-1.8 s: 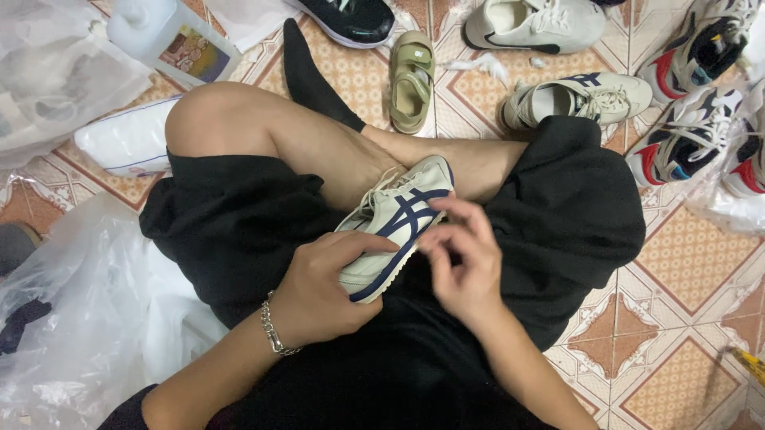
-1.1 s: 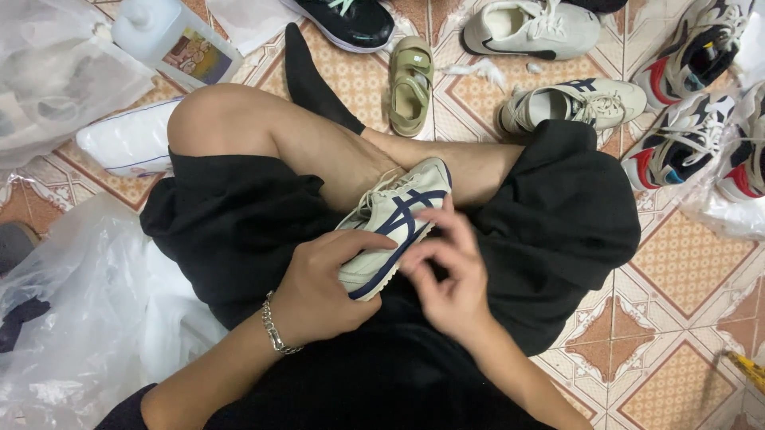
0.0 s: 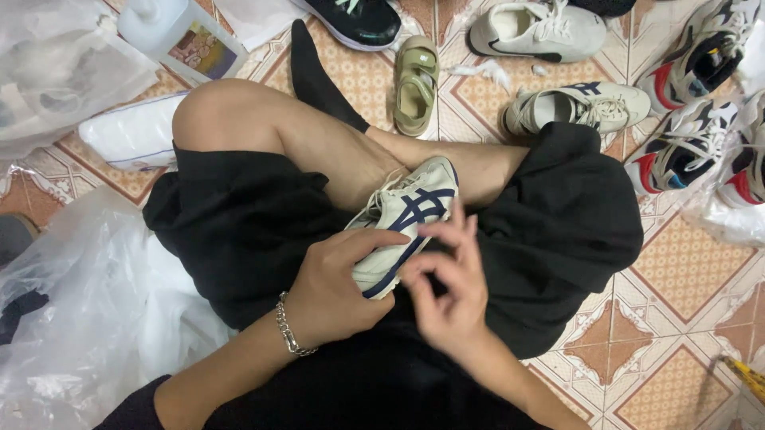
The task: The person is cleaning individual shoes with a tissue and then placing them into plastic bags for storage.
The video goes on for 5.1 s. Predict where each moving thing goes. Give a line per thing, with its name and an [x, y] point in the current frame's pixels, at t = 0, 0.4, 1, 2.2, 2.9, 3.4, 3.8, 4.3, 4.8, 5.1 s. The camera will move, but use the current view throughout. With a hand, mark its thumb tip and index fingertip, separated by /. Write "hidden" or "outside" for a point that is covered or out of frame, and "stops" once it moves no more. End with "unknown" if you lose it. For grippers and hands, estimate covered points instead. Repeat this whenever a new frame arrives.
small white tissue wad: hidden hidden [493, 226] [441, 214] [421, 236] [423, 236] [432, 225] [431, 228] [430, 230] [443, 221]
left hand: [386, 287]/[407, 238] [384, 287]/[403, 236] [368, 281]/[385, 213] [366, 277]/[392, 225] [364, 272]/[395, 228] [367, 275]/[400, 229] stops
right hand: [401, 267]/[405, 277] [404, 261]/[410, 272] [499, 226]/[498, 226] [443, 207]/[444, 215] [419, 226]/[423, 232] [423, 231]/[427, 236] [431, 219]/[435, 226] [431, 221]/[433, 232] [430, 225]/[431, 232] [445, 215]/[444, 225]

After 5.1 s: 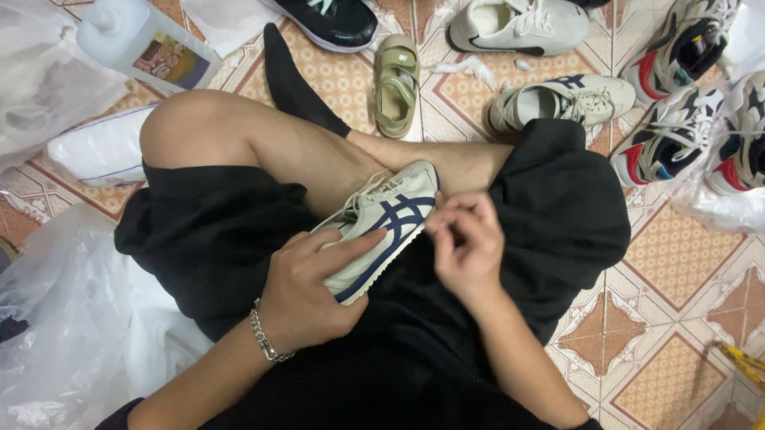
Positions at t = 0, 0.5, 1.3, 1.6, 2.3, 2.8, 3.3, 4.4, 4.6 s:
cream sneaker with navy stripes: [378, 228] [375, 229] [384, 232] [399, 209] [405, 212] [400, 208] stops
small white tissue wad: [429, 225] [423, 230] [506, 199] [499, 205] [491, 209] [462, 208] [461, 213] [441, 226] [427, 231]
left hand: [354, 286]/[387, 233] [352, 289]/[383, 235] [331, 294]/[358, 248] [338, 247]/[381, 190] [442, 218]/[427, 186] [438, 201]/[423, 180] [438, 198]/[418, 183] [436, 199]/[414, 177] [435, 201]/[414, 178]
right hand: [431, 218]/[431, 228] [424, 220]/[425, 231] [508, 199]/[509, 196] [501, 215]/[506, 209] [489, 212]/[503, 203] [465, 204]/[467, 204] [468, 205]/[463, 212] [445, 219]/[445, 226] [430, 222]/[432, 229]

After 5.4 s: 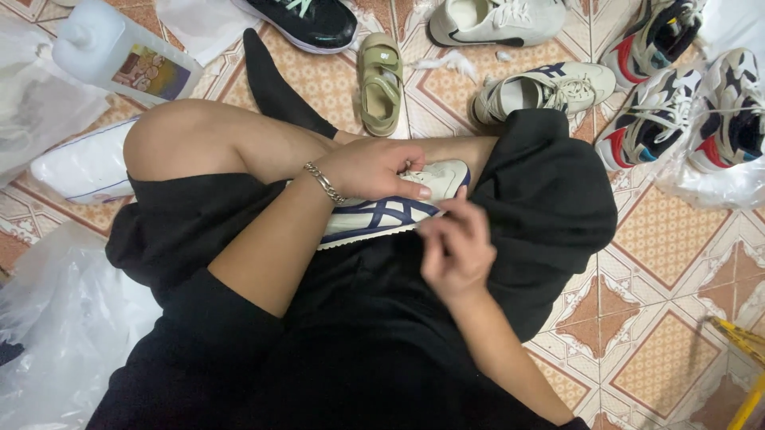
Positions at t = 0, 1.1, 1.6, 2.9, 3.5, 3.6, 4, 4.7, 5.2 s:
cream sneaker with navy stripes: [385, 208] [370, 208] [366, 210] [366, 206] [370, 203] [370, 204] [374, 201] [370, 219] [370, 219]
small white tissue wad: [421, 227] [438, 197] [424, 209] [416, 212] [393, 229] [389, 230] hidden hidden hidden
left hand: [424, 197]/[404, 177] [359, 224]/[323, 239] [346, 219]/[315, 236] [351, 214]/[321, 235] [357, 213]/[326, 234] [356, 212]/[324, 233] [361, 210]/[330, 230] [392, 84]/[378, 100] [440, 66]/[445, 35]
right hand: [424, 218]/[423, 227] [441, 193]/[439, 197] [425, 203]/[425, 209] [418, 204]/[416, 211] [394, 219]/[392, 228] [391, 219]/[390, 229] [379, 236]/[382, 245] [469, 97]/[464, 79] [448, 73]/[444, 61]

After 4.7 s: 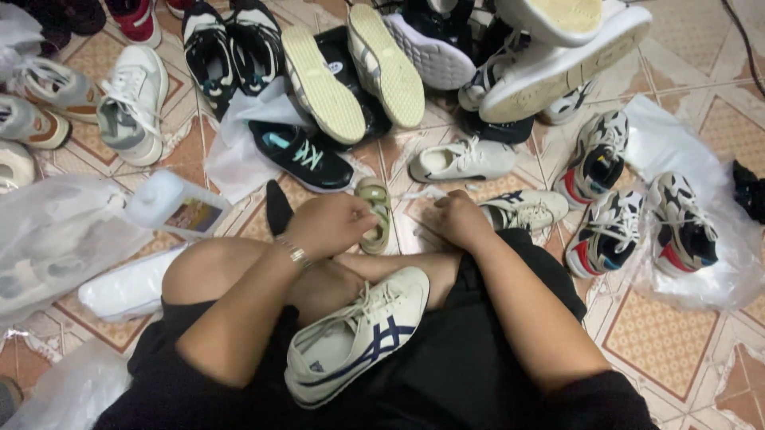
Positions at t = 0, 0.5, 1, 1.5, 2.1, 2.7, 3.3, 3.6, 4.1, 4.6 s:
plastic bottle of cleaning liquid: [177, 207] [177, 207] [177, 207] [194, 199] [222, 186] [293, 172] [296, 172] [203, 182] [204, 210] [209, 221]
small white tissue wad: hidden hidden [443, 180] [454, 166] [410, 189] [377, 210] [376, 210] [422, 190] [429, 185] [429, 186]
long torn strip of white tissue: [427, 195] [411, 194] [400, 190] [419, 197] stops
left hand: [371, 220]/[361, 232] [411, 202]/[413, 180] [389, 184]/[398, 167] [218, 140]/[129, 126] [260, 174]/[211, 154] [344, 185]/[352, 182] [343, 182]/[342, 183] [231, 195]/[187, 171] [217, 224]/[127, 175] [348, 398]/[348, 362]
right hand: [441, 221]/[436, 208] [419, 207]/[415, 198] [446, 180]/[443, 165] [448, 173]/[462, 150] [411, 198]/[418, 174] [373, 219]/[379, 194] [374, 220]/[376, 197] [418, 195]/[423, 179] [427, 188]/[430, 180] [428, 191]/[435, 177]

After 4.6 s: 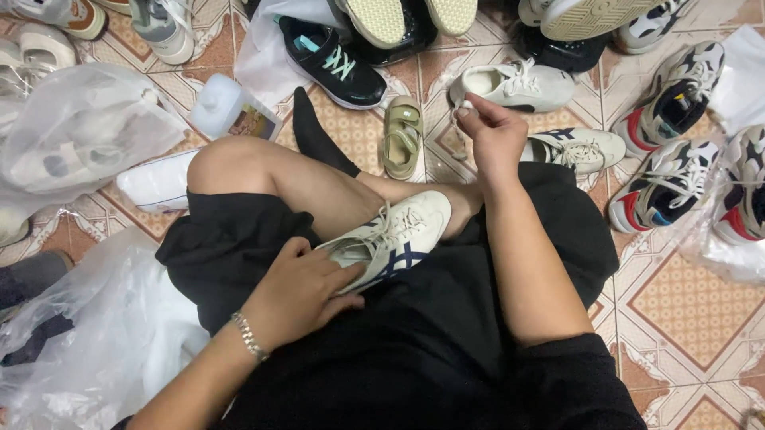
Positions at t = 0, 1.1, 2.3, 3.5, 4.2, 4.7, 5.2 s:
small white tissue wad: [465, 106] [436, 231] [436, 232] [444, 240] [431, 241] [415, 242] [436, 235]
left hand: [357, 300]/[360, 268] [339, 255]/[341, 245] [336, 254]/[343, 247] [335, 257]/[344, 250] [337, 246]/[341, 244] stops
right hand: [464, 112]/[473, 98] [436, 227]/[437, 226] [441, 225]/[434, 229] [443, 245]/[447, 239] [426, 233]/[427, 232] [415, 240]/[418, 241] [439, 232]/[439, 232]

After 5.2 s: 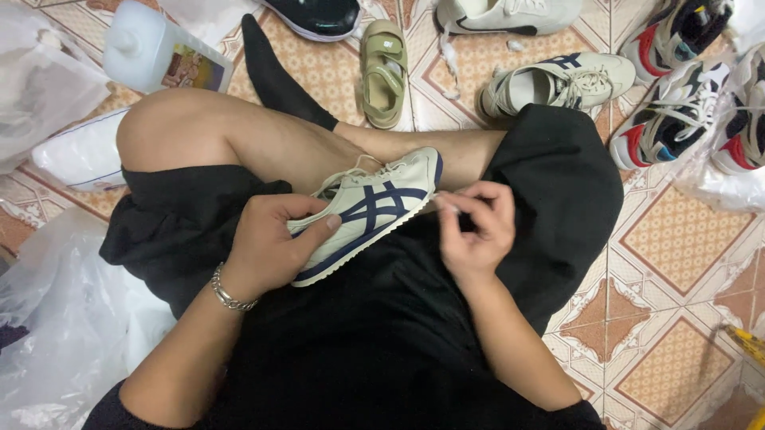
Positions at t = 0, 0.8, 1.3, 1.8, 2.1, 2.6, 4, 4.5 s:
cream sneaker with navy stripes: [368, 213] [378, 217] [397, 226] [441, 260] [479, 225] [472, 242] [506, 228] [509, 224]
small white tissue wad: [438, 199] [420, 228] [445, 240] [493, 256] [548, 230] [529, 252] [569, 262] [579, 246]
left hand: [328, 219]/[334, 216] [351, 215]/[358, 214] [387, 263]/[389, 208] [453, 256]/[438, 210] [511, 327]/[501, 194] [468, 285]/[495, 233] [515, 267]/[544, 207] [514, 261]/[545, 201]
right hand: [441, 195]/[441, 196] [415, 227]/[424, 223] [441, 237]/[435, 238] [500, 251]/[490, 260] [531, 222]/[530, 214] [542, 248]/[518, 252] [549, 257]/[549, 256] [567, 236]/[558, 249]

